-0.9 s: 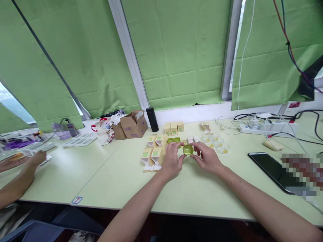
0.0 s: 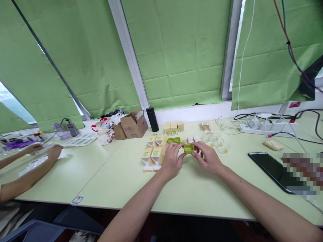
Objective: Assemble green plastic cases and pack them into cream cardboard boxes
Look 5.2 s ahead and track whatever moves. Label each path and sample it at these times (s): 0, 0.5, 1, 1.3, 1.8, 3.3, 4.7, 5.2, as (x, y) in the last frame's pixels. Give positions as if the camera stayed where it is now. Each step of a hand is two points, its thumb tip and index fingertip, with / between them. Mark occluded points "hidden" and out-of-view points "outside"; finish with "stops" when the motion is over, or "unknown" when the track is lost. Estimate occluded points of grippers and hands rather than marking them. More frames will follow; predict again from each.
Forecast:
green plastic case half: (189, 149) (187, 148) (187, 149) (187, 149) (188, 148) (176, 143) (182, 147) (183, 147)
left hand: (184, 153)/(186, 145) (184, 150)/(184, 147) (184, 149)/(183, 149) (182, 148)/(183, 149) (182, 152)/(184, 142) (179, 149)/(174, 139) (182, 152)/(180, 141) (183, 153)/(181, 141)
right hand: (192, 153)/(189, 146) (191, 155)/(189, 143) (190, 154)/(189, 144) (190, 154)/(189, 145) (191, 153)/(190, 146) (185, 154)/(184, 154) (196, 141)/(196, 148) (195, 144)/(195, 142)

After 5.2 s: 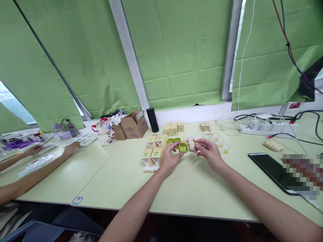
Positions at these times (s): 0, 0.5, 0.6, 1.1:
small pale insert piece: (195, 145) (194, 149) (194, 149) (190, 151)
left hand: (183, 153)/(181, 142) (183, 153)/(181, 142) (183, 154)/(182, 143) (186, 157)/(186, 146)
right hand: (195, 144)/(195, 143) (192, 147)/(193, 146) (192, 148)/(192, 147) (193, 151)/(189, 150)

